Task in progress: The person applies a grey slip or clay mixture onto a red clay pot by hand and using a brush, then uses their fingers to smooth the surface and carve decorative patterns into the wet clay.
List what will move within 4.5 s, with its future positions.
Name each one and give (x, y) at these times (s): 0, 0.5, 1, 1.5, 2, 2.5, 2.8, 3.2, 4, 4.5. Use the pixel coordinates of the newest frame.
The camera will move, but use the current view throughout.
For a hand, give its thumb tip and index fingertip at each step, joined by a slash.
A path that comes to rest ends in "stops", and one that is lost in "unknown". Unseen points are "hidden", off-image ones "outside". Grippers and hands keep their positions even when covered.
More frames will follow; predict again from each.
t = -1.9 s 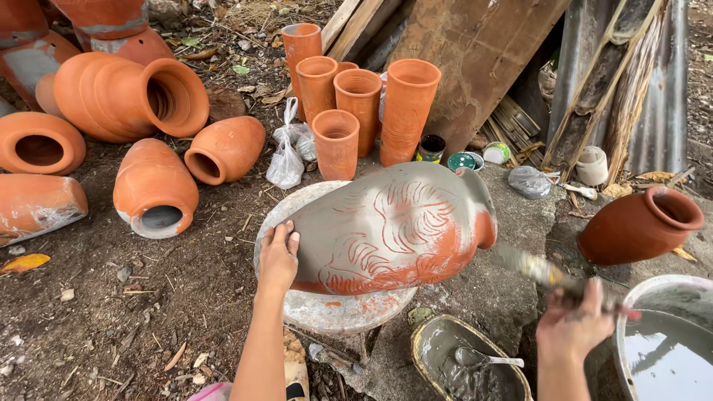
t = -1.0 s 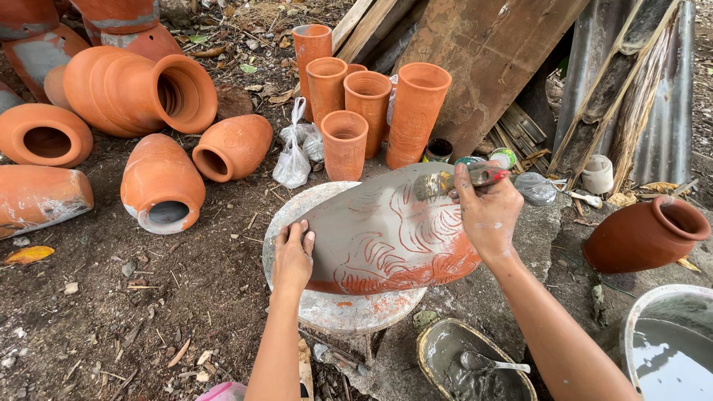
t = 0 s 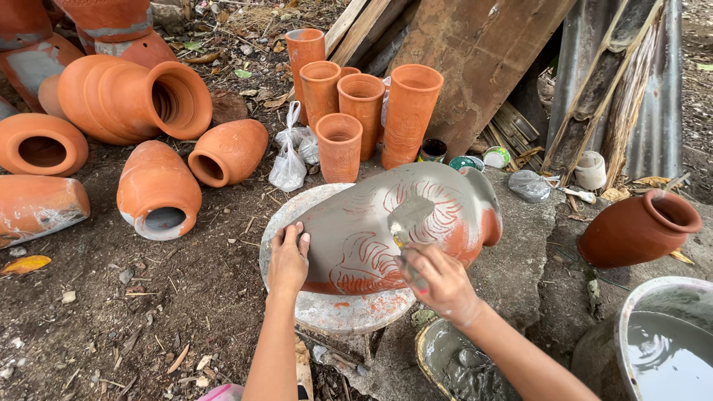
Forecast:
paintbrush with red-tipped handle: (407, 254) (389, 228) (450, 176) (461, 147) (304, 188) (374, 174) (381, 211) (331, 280) (337, 321) (354, 306)
left hand: (304, 234)/(298, 224) (306, 233)/(301, 223) (308, 235)/(303, 226) (309, 235)/(304, 225) (314, 234)/(308, 224) (304, 226)/(303, 224) (290, 226)/(299, 227) (292, 223)/(303, 228) (310, 237)/(300, 228) (310, 239)/(300, 231)
right hand: (406, 260)/(411, 255) (391, 237)/(388, 227) (441, 168)/(443, 165) (454, 136)/(463, 138) (302, 182)/(307, 171) (382, 160)/(378, 153) (382, 200)/(394, 203) (338, 283)/(332, 272) (359, 329)/(350, 316) (353, 323)/(351, 307)

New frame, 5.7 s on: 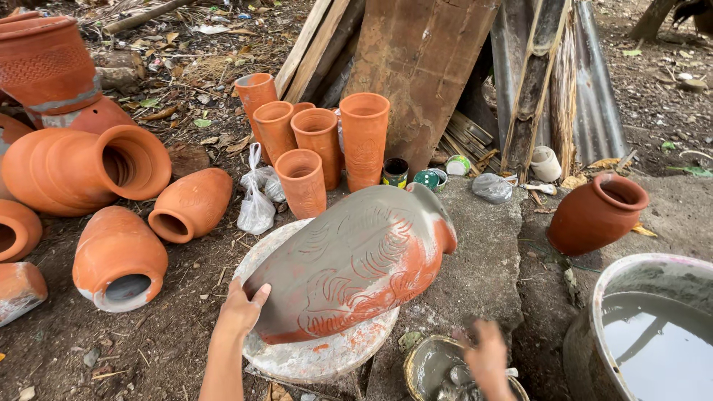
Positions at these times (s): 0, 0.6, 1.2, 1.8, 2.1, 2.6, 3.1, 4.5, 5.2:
carved red clay vase coated with grey slip: (348, 264) (332, 275) (336, 275) stops
left hand: (266, 287)/(236, 278) (245, 305)/(213, 292) (249, 306)/(227, 286) (254, 301)/(228, 282) (253, 301)/(227, 283) (252, 301)/(229, 284) (258, 301)/(234, 284) (256, 303)/(245, 279) (255, 301)/(246, 278)
right hand: (460, 334)/(470, 327) (629, 313)/(645, 286) (597, 283)/(596, 244) (477, 232)/(431, 215) (435, 208)/(409, 184) (453, 248)/(422, 217) (428, 208)/(406, 191) (463, 224)/(423, 199) (463, 253)/(430, 236)

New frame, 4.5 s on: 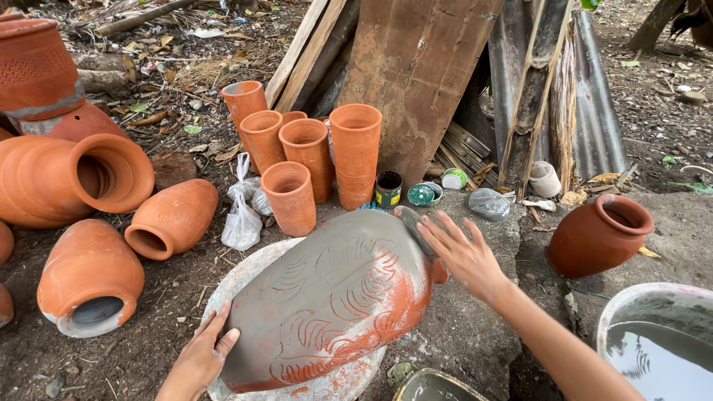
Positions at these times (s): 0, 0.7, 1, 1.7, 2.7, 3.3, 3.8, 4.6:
carved red clay vase coated with grey slip: (330, 300) (329, 297) (335, 290) (344, 286) (346, 283) stops
left hand: (236, 330)/(226, 302) (235, 329)/(227, 301) (246, 320)/(236, 294) (257, 317)/(246, 291) (262, 315)/(249, 291) stops
right hand: (465, 256)/(422, 226) (463, 288)/(428, 270) (354, 312)/(356, 265) (311, 320)/(308, 282) (306, 284)/(312, 255) (282, 337)/(277, 304) (286, 375)/(280, 334) (372, 292)/(385, 260)

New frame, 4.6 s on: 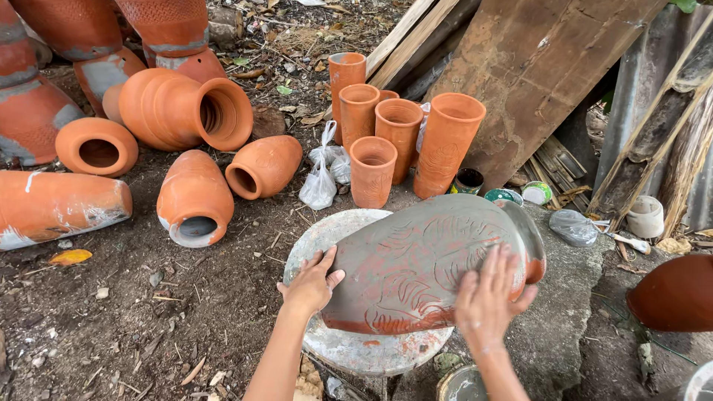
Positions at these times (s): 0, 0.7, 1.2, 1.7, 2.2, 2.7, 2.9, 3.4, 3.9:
right hand: (456, 280)/(477, 252) (396, 297)/(394, 275) (404, 308)/(401, 284) (453, 231)/(438, 219) (448, 241)/(429, 229) (451, 244)/(425, 237) (452, 244)/(425, 238) (455, 246)/(431, 250) (500, 208)/(500, 205)

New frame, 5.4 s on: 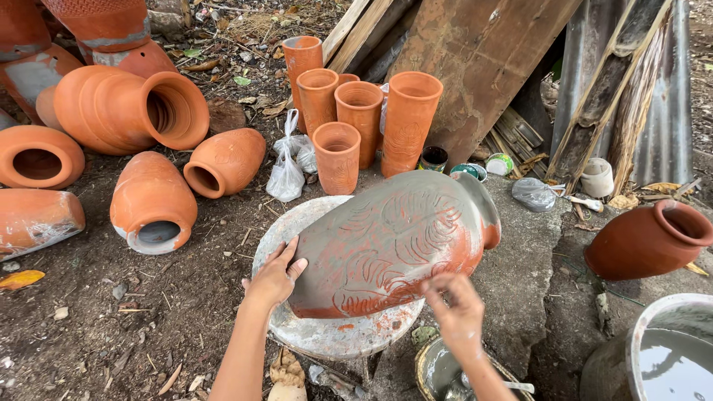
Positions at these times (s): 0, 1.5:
right hand: (427, 289)/(429, 287) (365, 271)/(374, 240)

